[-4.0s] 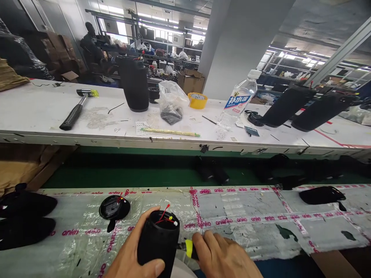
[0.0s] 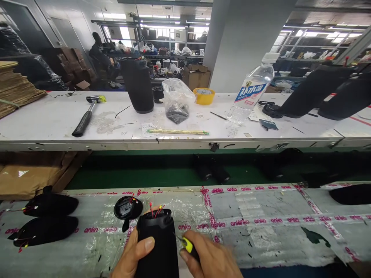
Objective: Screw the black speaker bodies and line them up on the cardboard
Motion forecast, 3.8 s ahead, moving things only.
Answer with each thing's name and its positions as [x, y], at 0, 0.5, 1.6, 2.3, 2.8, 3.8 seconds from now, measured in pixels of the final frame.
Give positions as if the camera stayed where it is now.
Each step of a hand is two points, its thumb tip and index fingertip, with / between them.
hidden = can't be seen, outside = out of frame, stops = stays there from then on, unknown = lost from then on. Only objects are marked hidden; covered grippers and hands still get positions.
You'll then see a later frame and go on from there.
black speaker body: [157, 244] [161, 248] [164, 247] [163, 248] [161, 248] [164, 245]
left hand: [154, 233]/[157, 212] [158, 239]/[165, 213] [158, 238]/[169, 214] [160, 243]/[169, 215] [160, 244]/[168, 214] [170, 243]/[168, 209]

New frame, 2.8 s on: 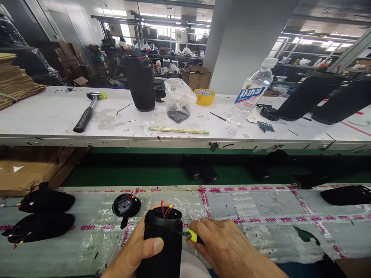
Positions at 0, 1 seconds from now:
left hand: [160, 238]/[167, 211] [170, 238]/[167, 206]
right hand: [195, 243]/[192, 237] [209, 243]/[202, 247]

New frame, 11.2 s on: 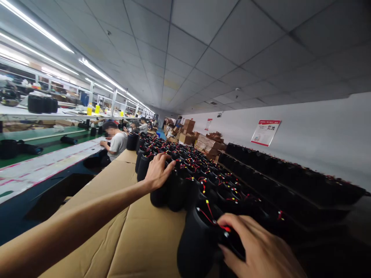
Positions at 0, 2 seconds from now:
black speaker body: [200, 241] [156, 204]
left hand: [173, 162]/[171, 158] [153, 172]/[154, 171]
right hand: [224, 243]/[218, 227] [170, 192]/[172, 180]

